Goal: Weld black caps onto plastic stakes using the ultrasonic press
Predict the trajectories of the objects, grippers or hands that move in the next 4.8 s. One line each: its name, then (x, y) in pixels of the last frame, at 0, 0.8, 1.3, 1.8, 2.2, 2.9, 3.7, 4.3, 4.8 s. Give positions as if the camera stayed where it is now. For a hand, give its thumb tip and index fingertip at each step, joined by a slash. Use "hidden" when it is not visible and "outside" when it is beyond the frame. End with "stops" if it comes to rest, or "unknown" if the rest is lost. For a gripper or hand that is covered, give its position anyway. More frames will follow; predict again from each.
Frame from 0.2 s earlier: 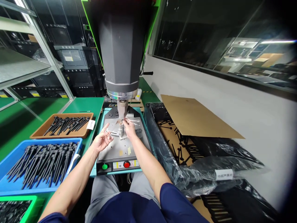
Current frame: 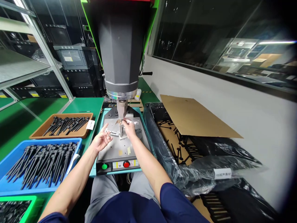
black plastic stake: (122, 128) (123, 128) (123, 128) (123, 128) (123, 128) (123, 128) (122, 129) (123, 126) (127, 145)
left hand: (108, 134)/(108, 123) (109, 135)/(108, 128) (99, 150)/(93, 144) (103, 165)/(98, 154) (103, 159)/(99, 154) (116, 133)/(115, 132) (116, 136)/(116, 133) (114, 132)/(112, 128) (115, 136)/(113, 132)
right hand: (122, 121)/(122, 119) (142, 129)/(137, 130) (148, 146)/(148, 144) (148, 162)/(152, 152) (147, 162)/(152, 152) (147, 162)/(152, 152) (123, 133)/(123, 129) (122, 122)/(122, 119) (126, 135)/(128, 136)

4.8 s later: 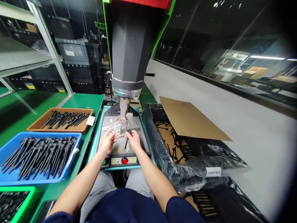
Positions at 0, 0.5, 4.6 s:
black plastic stake: (127, 141) (122, 160) hidden
left hand: (116, 132)/(114, 128) (113, 149)/(112, 150) (104, 157)/(103, 153)
right hand: (126, 132)/(128, 132) (118, 163)/(120, 162) unknown

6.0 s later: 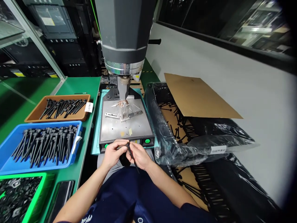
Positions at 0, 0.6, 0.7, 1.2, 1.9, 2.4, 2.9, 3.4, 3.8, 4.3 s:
black plastic stake: (133, 158) (140, 157) (141, 157) (144, 158) (143, 158) (126, 135) (131, 112) (128, 109) (125, 107) (124, 109)
left hand: (127, 148)/(127, 144) (122, 127)/(120, 127) (122, 125)/(121, 124) (109, 122)/(109, 122) (126, 120)/(123, 119) (112, 115)/(112, 117) (113, 118)/(113, 117) stops
right hand: (129, 144)/(125, 148) (137, 142)/(134, 142) (138, 142)/(134, 143) (140, 143)/(138, 145) (139, 143)/(137, 145) (123, 121)/(122, 122) (130, 108)/(129, 105) (126, 109)/(126, 104) (123, 104)/(123, 101) (124, 102)/(122, 100)

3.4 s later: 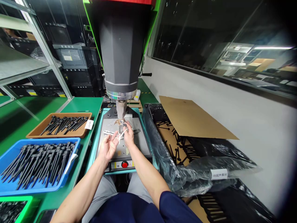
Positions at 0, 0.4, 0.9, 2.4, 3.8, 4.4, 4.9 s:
left hand: (110, 136)/(110, 136) (112, 135)/(111, 136) (112, 135)/(111, 136) (113, 135)/(112, 137) (98, 157)/(93, 154) (101, 166)/(96, 159) (109, 157)/(110, 156)
right hand: (124, 127)/(124, 123) (122, 122)/(122, 120) (122, 120)/(121, 118) (132, 119)/(134, 120) (144, 145)/(145, 143) (146, 162)/(149, 153) (145, 162)/(149, 153)

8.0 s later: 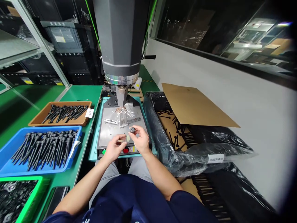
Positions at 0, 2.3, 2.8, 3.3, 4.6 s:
left hand: (127, 142)/(126, 137) (20, 199)/(12, 208) unknown

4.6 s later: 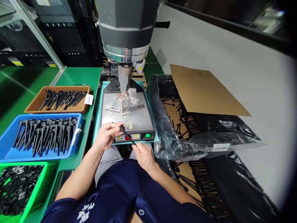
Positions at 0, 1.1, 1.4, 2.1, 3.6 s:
black plastic stake: (129, 138) (140, 148) (140, 152) (125, 123) (124, 102)
clear plastic film: (123, 103) (123, 103) (123, 103) (121, 101) (117, 103)
left hand: (120, 128)/(118, 128) (126, 130)/(124, 127) (121, 118)/(117, 117) (114, 111)/(111, 111) (114, 107)/(111, 102)
right hand: (134, 146)/(136, 152) (138, 134)/(134, 134) (137, 138)/(133, 138) (122, 114)/(122, 111) (128, 95)/(128, 92)

